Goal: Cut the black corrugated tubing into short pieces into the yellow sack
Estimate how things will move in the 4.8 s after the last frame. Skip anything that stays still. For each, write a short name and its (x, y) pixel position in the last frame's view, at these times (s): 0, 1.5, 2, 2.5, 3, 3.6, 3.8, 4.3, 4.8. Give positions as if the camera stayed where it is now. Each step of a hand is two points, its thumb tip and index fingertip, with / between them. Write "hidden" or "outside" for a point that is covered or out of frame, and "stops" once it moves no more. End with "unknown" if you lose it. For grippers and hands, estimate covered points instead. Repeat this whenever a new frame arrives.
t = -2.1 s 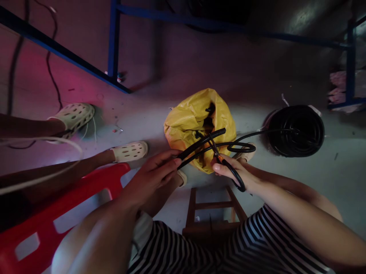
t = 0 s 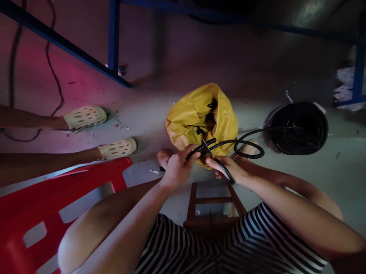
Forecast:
black scissors with orange trim: (213, 158) (209, 156) (205, 146) (211, 146) (213, 149) (212, 153) stops
black corrugated tubing: (194, 151) (193, 154) (187, 143) (189, 148) (192, 150) (191, 153) (192, 153) stops
left hand: (198, 152)/(200, 148) (197, 155)/(196, 155) (191, 150)/(191, 156) (196, 153)/(194, 159) (199, 156)/(197, 161) (197, 161)/(197, 160) (198, 161)/(198, 161) (201, 161)/(194, 152) (198, 158)/(197, 157)
right hand: (205, 160)/(214, 169) (200, 162)/(216, 167) (196, 156)/(216, 154) (200, 159)/(220, 155) (203, 162)/(223, 157) (202, 167)/(223, 161) (203, 168)/(224, 161) (205, 168)/(225, 162) (206, 165)/(224, 162)

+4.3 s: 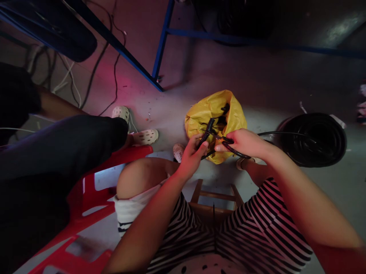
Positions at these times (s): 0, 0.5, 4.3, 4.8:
black scissors with orange trim: (222, 139) (221, 141) (300, 163) (310, 166)
black corrugated tubing: (205, 136) (206, 137) (175, 131) (173, 116)
left hand: (209, 141)/(205, 138) (208, 142)/(207, 144) (151, 98)/(163, 102) (143, 96)/(153, 88)
right hand: (212, 148)/(230, 150) (213, 148)/(229, 151) (293, 164)/(294, 165) (304, 169)/(303, 171)

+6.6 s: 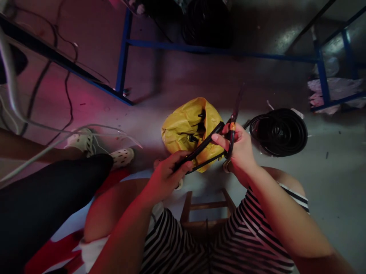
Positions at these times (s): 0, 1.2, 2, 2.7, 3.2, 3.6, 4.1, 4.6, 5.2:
black scissors with orange trim: (232, 126) (210, 157) (207, 156) (206, 155) (203, 154) (202, 153) (202, 154) (201, 154) (204, 146)
black corrugated tubing: (196, 152) (180, 149) (179, 150) (181, 151) (181, 149) (181, 148) (180, 148) (180, 148) (187, 160)
left hand: (193, 161)/(193, 156) (177, 155)/(180, 149) (178, 157)/(181, 151) (179, 156)/(181, 153) (180, 153)/(183, 151) (180, 153)/(183, 152) (179, 153)/(181, 154) (179, 153)/(180, 156) (188, 162)/(191, 161)
right hand: (211, 135)/(224, 133) (203, 163)/(204, 166) (196, 163)/(204, 165) (195, 162)/(202, 165) (196, 157)/(207, 167) (194, 156)/(207, 165) (193, 160)/(206, 165) (192, 160)/(205, 166) (194, 155)/(201, 161)

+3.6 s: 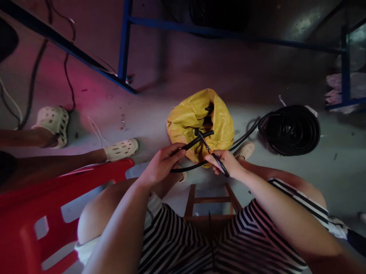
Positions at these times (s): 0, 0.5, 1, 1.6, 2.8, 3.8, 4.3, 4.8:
black scissors with orange trim: (210, 151) (210, 152) (209, 153) (213, 145) (214, 153) stops
black corrugated tubing: (188, 145) (188, 145) (187, 145) (195, 158) (191, 143) (193, 145) (193, 144) (192, 147)
left hand: (188, 151)/(190, 149) (187, 151)/(188, 151) (186, 150)/(186, 153) (196, 161)/(199, 159) (189, 150)/(191, 149) (190, 153)/(192, 153) (190, 152)/(191, 154) (191, 156)/(192, 157)
right hand: (203, 156)/(214, 164) (201, 159)/(213, 164) (200, 159)/(212, 164) (203, 154)/(209, 159) (205, 165)/(214, 165) (207, 158)/(217, 159) (208, 156)/(213, 159) (206, 156)/(220, 162)

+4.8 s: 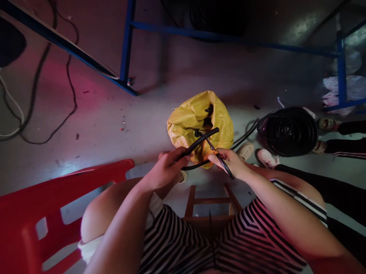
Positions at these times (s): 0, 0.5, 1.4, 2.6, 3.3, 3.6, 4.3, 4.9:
black scissors with orange trim: (216, 152) (210, 155) (208, 158) (206, 159) (207, 158) (229, 137) (212, 139) (239, 119)
black corrugated tubing: (192, 148) (192, 147) (193, 150) (192, 148) (190, 148) (189, 148) (196, 158) (197, 149)
left hand: (191, 157)/(192, 158) (196, 150)/(196, 154) (195, 153)/(196, 156) (191, 152)/(189, 158) (191, 151)/(190, 157) (191, 150)/(190, 155) (205, 159)/(204, 150) (195, 155)/(191, 164)
right hand: (206, 156)/(219, 162) (201, 161)/(213, 167) (200, 162)/(213, 171) (195, 163)/(210, 168) (197, 164)/(211, 167) (225, 131)/(226, 145) (196, 153)/(206, 153) (222, 124)/(230, 129)

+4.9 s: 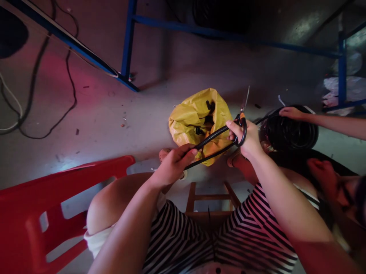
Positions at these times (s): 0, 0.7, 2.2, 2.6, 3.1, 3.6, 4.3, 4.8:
black scissors with orange trim: (242, 116) (229, 133) (219, 148) (219, 146) (219, 146) (220, 145) (215, 156) (215, 156)
black corrugated tubing: (200, 145) (184, 128) (191, 138) (193, 142) (193, 142) (194, 143) (197, 145) (199, 145)
left hand: (199, 150)/(194, 160) (182, 135)/(181, 140) (191, 143)/(191, 140) (191, 146)/(193, 142) (192, 147)/(193, 143) (192, 149)/(194, 146) (198, 147)/(198, 146) (199, 148)/(199, 148)
right hand: (225, 120)/(232, 127) (221, 134)/(227, 143) (211, 154)/(216, 157) (212, 151)/(216, 157) (210, 152)/(211, 154) (212, 150)/(218, 156) (205, 161)/(213, 163) (205, 162)/(212, 162)

